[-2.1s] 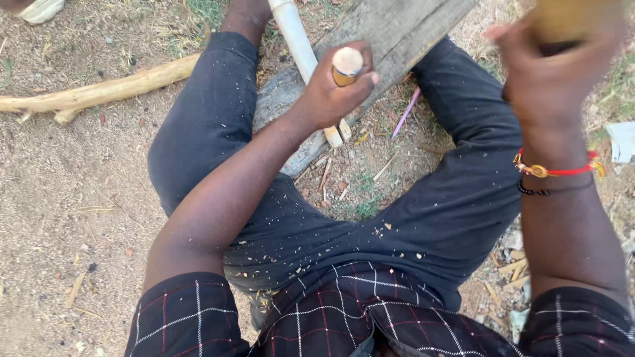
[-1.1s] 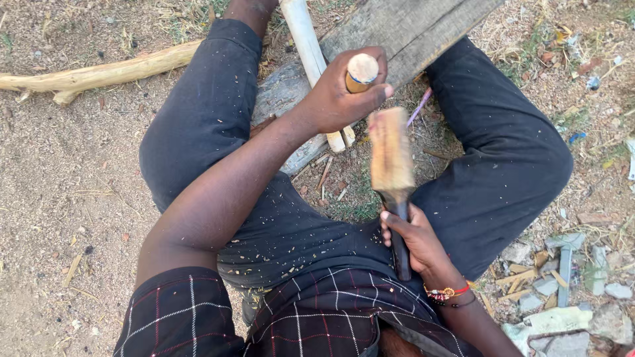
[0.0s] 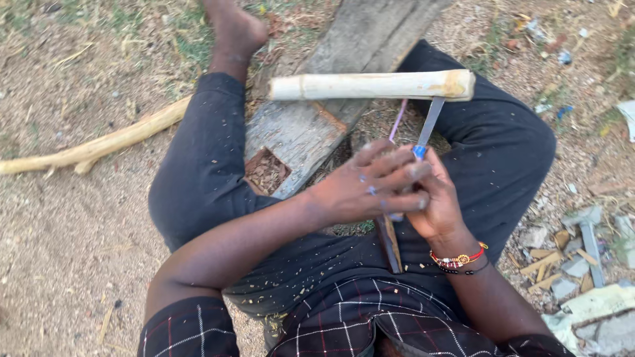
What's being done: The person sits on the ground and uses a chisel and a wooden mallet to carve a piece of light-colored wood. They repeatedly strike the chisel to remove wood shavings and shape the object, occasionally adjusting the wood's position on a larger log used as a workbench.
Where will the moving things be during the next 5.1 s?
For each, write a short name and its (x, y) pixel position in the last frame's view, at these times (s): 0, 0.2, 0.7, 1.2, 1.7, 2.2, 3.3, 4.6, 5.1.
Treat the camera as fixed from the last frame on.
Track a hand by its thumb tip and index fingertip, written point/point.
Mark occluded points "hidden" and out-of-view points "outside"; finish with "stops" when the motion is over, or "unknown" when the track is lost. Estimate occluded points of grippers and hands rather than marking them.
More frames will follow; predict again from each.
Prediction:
wood-handled chisel with blue band: (420, 152) (443, 159) (399, 182) (385, 169) (397, 177) (394, 213) (322, 193) (483, 184) (492, 171)
short pale split wooden stick: (370, 86) (381, 97) (316, 128) (266, 121) (289, 124) (315, 149) (261, 111) (319, 173) (332, 173)
left hand: (397, 200)/(421, 200) (357, 158)/(383, 129) (352, 153)/(351, 114) (312, 155)/(291, 115) (331, 168)/(326, 128) (351, 178)/(336, 138) (294, 133)/(291, 94) (371, 197)/(350, 156) (375, 193)/(352, 155)
right hand: (417, 162)/(408, 147) (444, 166)/(427, 149) (405, 205)/(392, 180) (386, 193)/(383, 154) (401, 211)/(381, 189) (381, 232)/(382, 222) (302, 203)/(309, 202) (497, 214)/(495, 194) (528, 203)/(508, 166)

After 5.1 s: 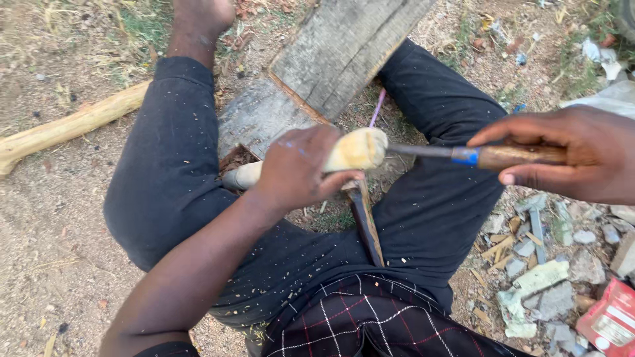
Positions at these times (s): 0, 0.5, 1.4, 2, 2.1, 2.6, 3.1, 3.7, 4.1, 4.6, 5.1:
wood-handled chisel with blue band: (466, 156) (365, 133) (371, 137) (387, 73) (398, 120) (398, 143) (357, 150) (314, 131) (319, 131) (295, 118) (294, 117)
short pale split wooden stick: (322, 159) (288, 84) (293, 83) (333, 104) (274, 66) (229, 97) (234, 91) (230, 87) stops
left hand: (360, 179)/(335, 141) (295, 94)/(291, 75) (297, 59)/(294, 72) (361, 131)/(387, 95) (344, 129)/(366, 118) (283, 126)/(302, 121) (271, 124)/(282, 121) stops
right hand: (499, 185)/(480, 151) (374, 159)/(371, 133) (377, 164)/(375, 139) (389, 154)/(390, 134) (393, 153)/(395, 131) (420, 163)/(423, 144) (386, 158)/(378, 150) (331, 132)/(330, 120) (332, 126)/(331, 114) (306, 105)/(308, 96) (303, 101)/(303, 98)

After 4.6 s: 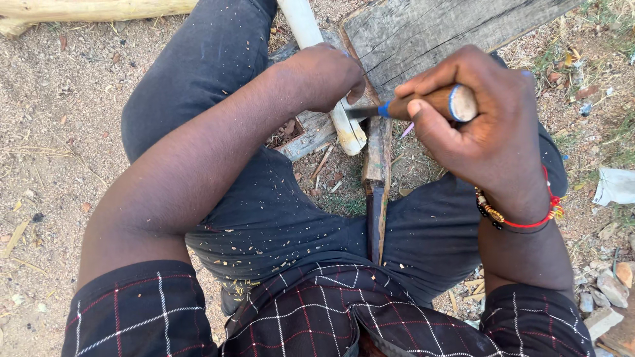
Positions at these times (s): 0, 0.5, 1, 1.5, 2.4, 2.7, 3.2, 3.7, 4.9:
wood-handled chisel with blue band: (399, 108) (398, 107) (393, 111) (386, 108) (382, 125) (371, 83) (371, 64) (376, 62) (390, 97)
short pale split wooden stick: (312, 42) (311, 41) (313, 42) (314, 39) (328, 52) (345, 37) (336, 37) (326, 36) (337, 50)
left hand: (326, 98)/(345, 98) (327, 99)/(345, 98) (329, 99)/(346, 99) (329, 98)/(348, 97) (349, 158)/(382, 119) (385, 121)/(388, 96) (402, 101)/(378, 90) (406, 93)/(382, 81) (415, 123)/(398, 107)
right hand: (417, 99)/(427, 90) (417, 94)/(420, 90) (400, 104)/(408, 103) (396, 89)/(407, 93) (379, 126)/(404, 110) (375, 121)/(393, 97) (327, 148)/(356, 116) (321, 153)/(342, 120) (317, 154)/(343, 119)

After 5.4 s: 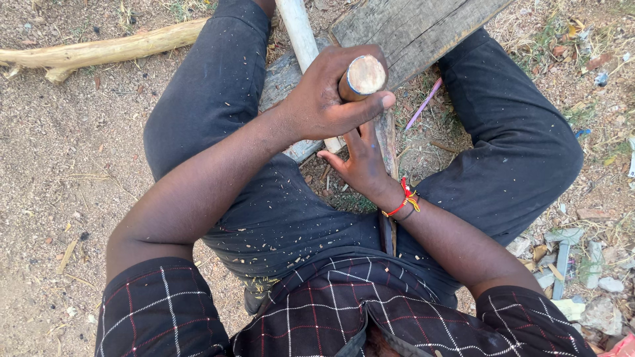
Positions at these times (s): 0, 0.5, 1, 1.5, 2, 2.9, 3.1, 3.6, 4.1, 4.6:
wood-handled chisel with blue band: (359, 80) (369, 80) (363, 82) (360, 73) (367, 56) (364, 38) (366, 36) (361, 37) (366, 46) (372, 56)
wooden mallet: (388, 169) (388, 169) (388, 169) (488, 122) (504, 45) (615, 25) (606, 26) (588, 29) (424, 40) (398, 101)
short pale split wooden stick: (307, 55) (307, 55) (309, 38) stops
left hand: (390, 101)/(373, 90) (400, 100)/(379, 89) (393, 96)/(364, 92) (389, 86)/(368, 86) (392, 72)/(382, 61) (392, 52)/(378, 54) (391, 55)/(381, 53) (389, 54)/(374, 58) (389, 63)/(375, 64) (394, 74)/(382, 71)
right hand: (319, 156)/(336, 114) (319, 156)/(335, 117) (373, 188)/(407, 144) (463, 171)/(505, 123) (497, 79)/(563, 12) (550, 50)/(609, 3) (566, 46)/(624, 5) (519, 64)/(564, 36) (493, 72)/(522, 53) (491, 64)/(529, 39)

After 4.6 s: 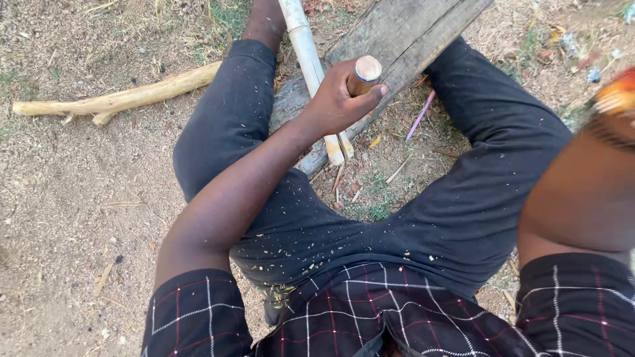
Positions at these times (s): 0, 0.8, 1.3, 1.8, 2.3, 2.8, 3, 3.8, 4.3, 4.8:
wood-handled chisel with blue band: (363, 77) (350, 88) (384, 148) (378, 143) (486, 142) (495, 145) (486, 182) (424, 142) (448, 153) (481, 159)
wooden mallet: (393, 111) (378, 173) (359, 161) stops
short pale split wooden stick: (312, 69) (312, 69) (312, 91) (318, 103) (456, 84) (424, 86) (420, 127) (383, 64) (396, 83) (430, 123)
left hand: (384, 91)/(374, 89) (374, 105)/(358, 103) (390, 163)/(385, 149) (327, 107)/(339, 83) (353, 125)/(356, 97) (348, 184)/(354, 174) (342, 213)/(345, 202) (366, 183)/(369, 160) (359, 186)/(358, 171) (348, 188)/(342, 160)
right hand: (471, 73)/(501, 48) (383, 221)/(385, 209) (389, 182)/(404, 131) (399, 157)/(408, 133) (511, 167)/(481, 168) (523, 197)/(496, 187) (505, 221)/(490, 216) (404, 164)/(409, 167) (425, 173)/(435, 179) (462, 164)/(471, 170)

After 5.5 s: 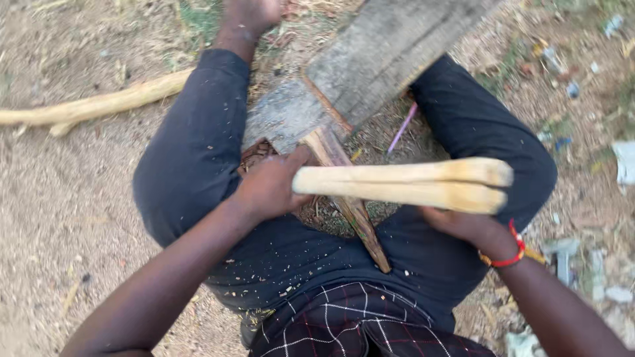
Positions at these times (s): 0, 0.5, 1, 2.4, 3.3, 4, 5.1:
wood-handled chisel with blue band: (426, 189) (395, 190) (393, 212) (389, 210) (379, 209) (359, 250) (400, 156)
short pale split wooden stick: (402, 183) (360, 127) (368, 186) (287, 233) (284, 218) (293, 214) (367, 97)
left hand: (309, 192)/(304, 164) (314, 183)/(317, 126) (389, 225)/(378, 196) (284, 304)/(324, 223) (322, 233)/(290, 195) (329, 234)/(292, 191) (395, 104)/(371, 63)
right hand: (417, 206)/(416, 189) (377, 223)/(389, 219) (378, 230)/(368, 216) (409, 230)/(397, 220) (389, 222)/(366, 210) (356, 267)/(342, 246) (396, 166)/(396, 180)

